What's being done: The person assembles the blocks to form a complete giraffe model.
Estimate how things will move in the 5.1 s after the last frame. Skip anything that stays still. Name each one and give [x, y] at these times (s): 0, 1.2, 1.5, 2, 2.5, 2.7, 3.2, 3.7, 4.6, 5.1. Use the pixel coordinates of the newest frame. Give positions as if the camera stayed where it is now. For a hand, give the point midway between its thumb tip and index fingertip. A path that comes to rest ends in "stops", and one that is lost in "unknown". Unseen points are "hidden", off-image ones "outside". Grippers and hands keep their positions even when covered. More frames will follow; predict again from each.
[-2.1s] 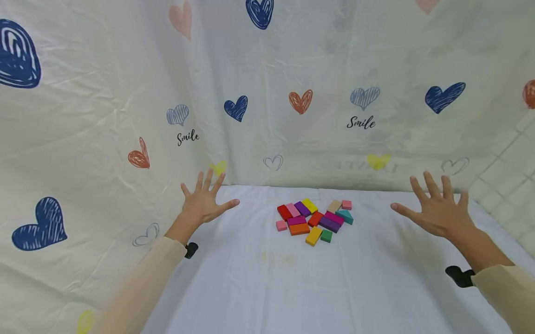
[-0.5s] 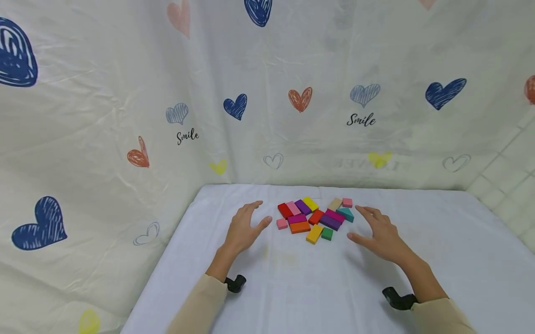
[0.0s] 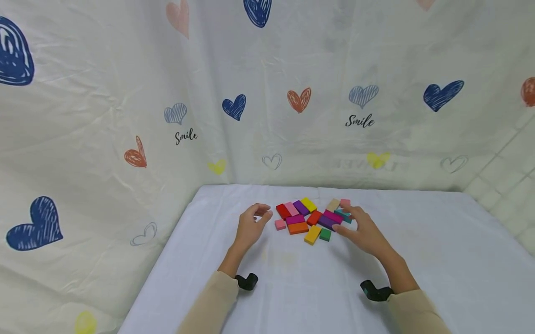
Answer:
golden yellow rectangular block: [313, 235] [312, 234] [311, 237] [309, 240] [311, 241] [313, 238] [315, 236] [321, 246] [309, 258] [305, 257]
orange rectangular block: [298, 228] [298, 228] [298, 228] [298, 228] [299, 227] [299, 227] [299, 228] [297, 233] [296, 245] [296, 245]
left hand: [278, 210] [292, 220] [295, 225] [296, 226] [298, 230] [299, 231] [298, 233] [297, 236] [295, 247] [295, 245]
right hand: [344, 216] [323, 232] [323, 234] [323, 240] [324, 242] [326, 240] [328, 238] [335, 248] [323, 261] [321, 260]

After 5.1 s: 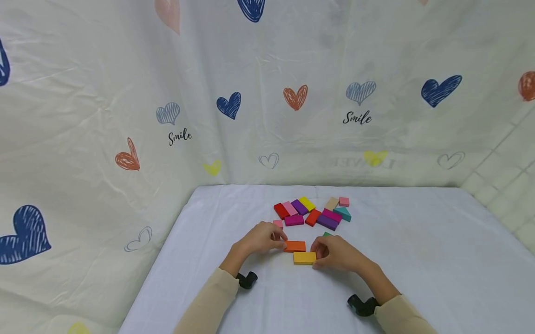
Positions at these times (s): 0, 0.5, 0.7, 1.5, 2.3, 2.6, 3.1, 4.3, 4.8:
golden yellow rectangular block: [304, 258] [302, 258] [300, 258] [296, 257] stops
right hand: [320, 261] [320, 259] [317, 259] [314, 256] [311, 255] [311, 255] [315, 251] [340, 227] [342, 227]

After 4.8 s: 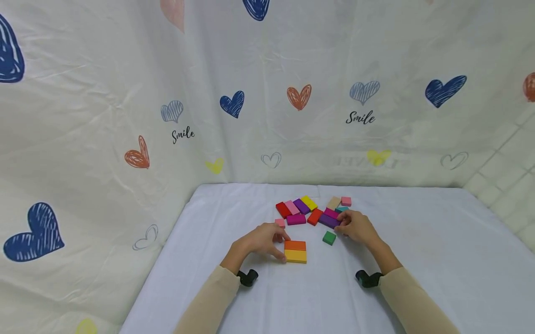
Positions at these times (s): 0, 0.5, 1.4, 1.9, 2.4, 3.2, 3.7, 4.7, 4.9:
purple rectangular block: [329, 222] [328, 222] [328, 224] [333, 225] [337, 227] [329, 249] [326, 251] [321, 248] [319, 248]
right hand: [344, 226] [344, 226] [344, 228] [348, 229] [352, 230] [345, 252] [341, 254] [336, 251] [334, 251]

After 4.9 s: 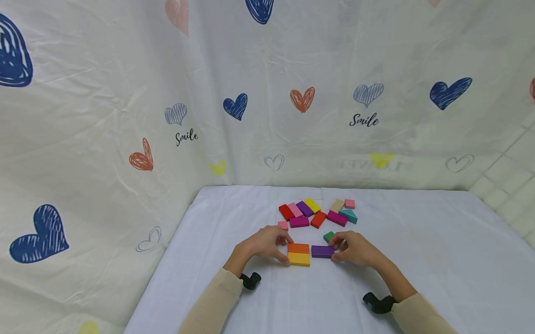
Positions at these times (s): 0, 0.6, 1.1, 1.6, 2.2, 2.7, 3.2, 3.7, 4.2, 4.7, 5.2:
right hand: [337, 254] [335, 253] [335, 253] [334, 252] [334, 252] [334, 252] [334, 252] [343, 234] [353, 222] stops

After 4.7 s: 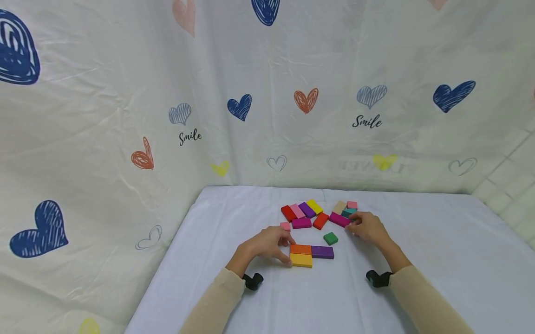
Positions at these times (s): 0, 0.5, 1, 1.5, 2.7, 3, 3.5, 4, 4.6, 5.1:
magenta rectangular block: [339, 220] [341, 221] [344, 223] [346, 229] [335, 262] [331, 263] [328, 262] [326, 262] stops
right hand: [356, 225] [357, 225] [361, 228] [362, 233] [350, 264] [348, 265] [344, 265] [343, 265] stops

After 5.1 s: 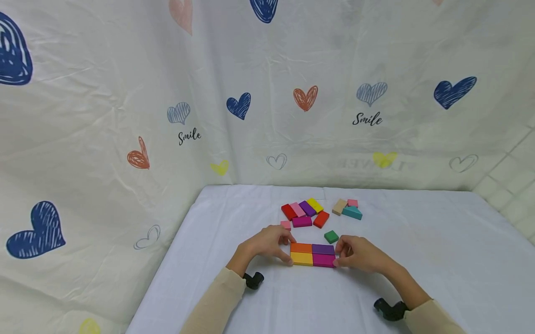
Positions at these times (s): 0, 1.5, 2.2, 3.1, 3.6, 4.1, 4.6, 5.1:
right hand: [342, 260] [335, 256] [342, 240] [345, 208] [349, 206] [350, 209] stops

